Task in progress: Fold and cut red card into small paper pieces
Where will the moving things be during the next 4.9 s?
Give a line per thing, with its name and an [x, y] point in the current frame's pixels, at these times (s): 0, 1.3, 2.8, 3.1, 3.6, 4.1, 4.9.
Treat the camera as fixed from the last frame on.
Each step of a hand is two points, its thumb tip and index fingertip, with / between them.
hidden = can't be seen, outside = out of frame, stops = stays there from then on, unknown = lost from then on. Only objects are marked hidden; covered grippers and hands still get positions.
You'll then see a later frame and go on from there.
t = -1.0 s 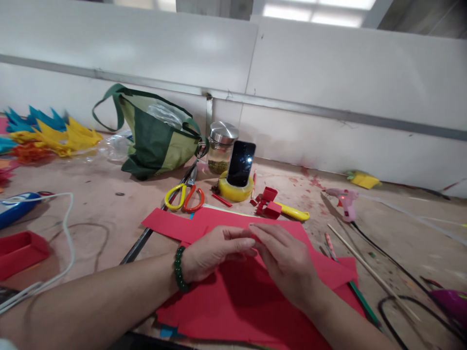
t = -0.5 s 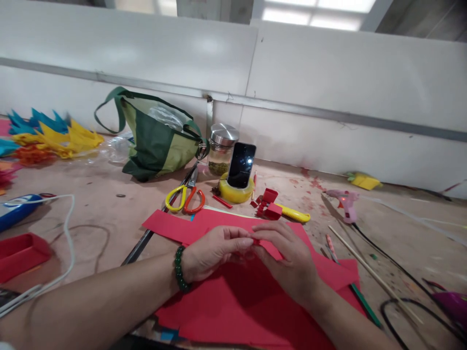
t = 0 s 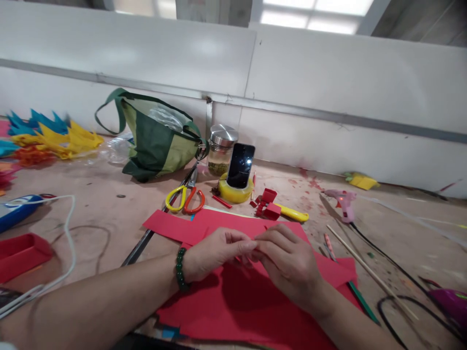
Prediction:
small folded red card piece: [253, 249] [253, 235] hidden hidden hidden hidden hidden
red card strip: [174, 228] [174, 228] hidden [177, 231] [191, 222] [184, 230] [244, 301]
left hand: [257, 242]/[255, 256] [239, 213]/[243, 217] [127, 184]/[137, 173] [162, 232]/[172, 218] [175, 230]/[174, 230] [181, 227]/[184, 227] [214, 299]/[229, 294]

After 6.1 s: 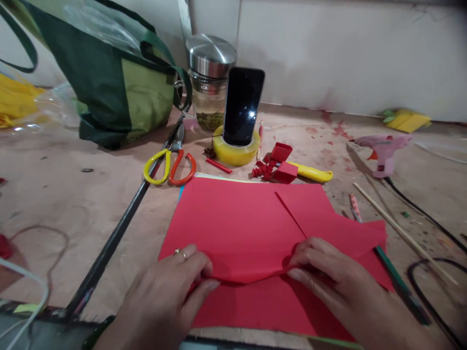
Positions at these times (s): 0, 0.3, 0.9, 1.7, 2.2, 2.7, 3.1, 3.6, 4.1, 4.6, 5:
red card strip: [248, 266] [250, 261] [250, 263] [249, 263] [249, 262] [247, 268] [250, 266] [258, 267] [253, 283] [250, 279] [249, 277]
left hand: [210, 273]/[206, 281] [208, 265]/[203, 279] [205, 265]/[195, 282] [204, 265]/[196, 282] [204, 262]/[200, 269] [218, 280]/[250, 270] [166, 293]/[211, 280] [221, 275]/[237, 258] [212, 293]/[224, 290] [209, 278]/[208, 293] [208, 275]/[204, 290]
right hand: [293, 268]/[293, 275] [294, 260]/[301, 273] [290, 259]/[297, 269] [286, 252]/[299, 268] [287, 252]/[302, 256] [278, 288]/[255, 269] [326, 284]/[300, 269] [296, 272]/[286, 262] [311, 302]/[292, 297] [303, 290]/[303, 298] [300, 286]/[303, 296]

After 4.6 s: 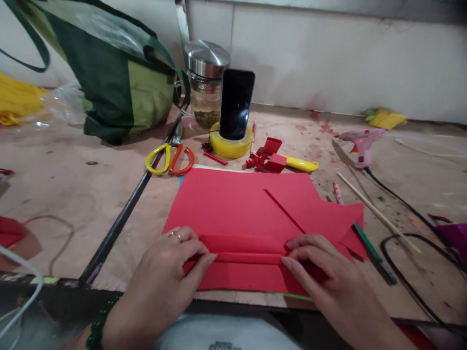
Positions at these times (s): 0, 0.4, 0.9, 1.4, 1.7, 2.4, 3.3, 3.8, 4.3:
red card strip: [244, 252] [244, 251] [244, 250] [249, 251] [245, 250] [244, 255] [268, 280] [249, 272] [245, 263]
left hand: [208, 251]/[207, 264] [208, 249]/[203, 263] [206, 249]/[202, 262] [209, 263]/[236, 256] [218, 285]/[231, 273] [179, 288]/[208, 263] [247, 296]/[265, 243] [234, 255]/[252, 235] [226, 248]/[232, 234]
right hand: [289, 257]/[290, 264] [287, 254]/[290, 263] [286, 251]/[291, 263] [293, 252]/[281, 237] [265, 281]/[246, 267] [323, 278]/[293, 268] unknown

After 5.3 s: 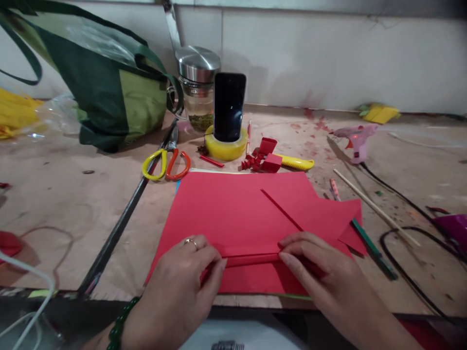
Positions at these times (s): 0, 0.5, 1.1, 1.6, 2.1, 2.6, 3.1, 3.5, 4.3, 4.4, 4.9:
left hand: [218, 258]/[219, 271] [218, 252]/[214, 268] [218, 251]/[215, 267] [218, 250]/[216, 264] [213, 253]/[211, 269] [213, 253]/[212, 268] [222, 274]/[249, 262] [192, 281]/[225, 264] [232, 257]/[230, 264] [231, 252]/[228, 260] [226, 245]/[225, 249]
right hand: [285, 255]/[282, 260] [290, 254]/[285, 261] [288, 251]/[286, 258] [288, 251]/[286, 259] [286, 251]/[286, 258] [286, 250]/[287, 258] [274, 279]/[258, 261] [323, 284]/[294, 262] [273, 256]/[266, 260] [273, 250]/[268, 256] [271, 252]/[271, 250]

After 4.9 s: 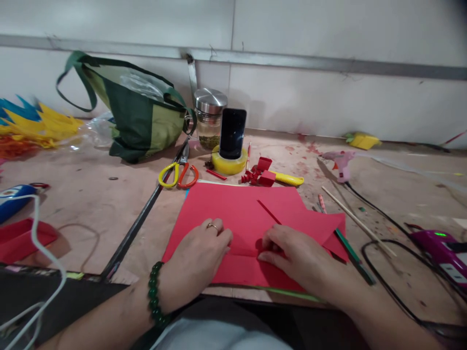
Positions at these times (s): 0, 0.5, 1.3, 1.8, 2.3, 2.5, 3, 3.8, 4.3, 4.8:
red card strip: [244, 252] [248, 237] [259, 186] [247, 193] [234, 211] [235, 215] [246, 205] [239, 203] [241, 199] [241, 208]
left hand: [226, 243]/[225, 249] [248, 241]/[245, 260] [252, 199]/[254, 217] [246, 203]/[256, 212] [236, 196]/[243, 217] [242, 204]/[243, 218] [245, 208]/[244, 220] [248, 211]/[249, 220] [249, 209]/[251, 215] [253, 216]/[251, 224]
right hand: [264, 253]/[264, 251] [260, 233]/[251, 242] [273, 176]/[267, 183] [247, 188]/[248, 188] [252, 204]/[239, 197] [251, 203]/[240, 196] [250, 199]/[241, 195] [245, 200]/[244, 189] [252, 189]/[248, 192] [242, 192]/[246, 199]

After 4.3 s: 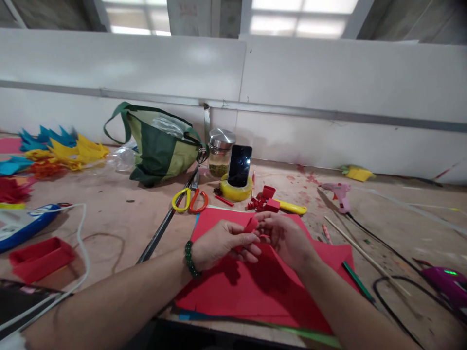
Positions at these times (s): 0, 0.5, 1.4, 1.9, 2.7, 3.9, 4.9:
red card strip: [251, 227] [251, 236] [254, 238] [253, 236] [255, 235] [250, 227] [251, 229]
left hand: [259, 237]/[259, 243] [263, 243]/[260, 252] [257, 241]/[260, 257] [258, 239]/[259, 252] [259, 236]/[263, 251] [240, 237]/[237, 242] [233, 242]/[238, 245]
right hand: [261, 218]/[256, 220] [252, 221]/[255, 227] [251, 224]/[252, 216] [258, 218]/[254, 216] [262, 227]/[256, 216] [254, 224]/[253, 217] [255, 227]/[254, 223]

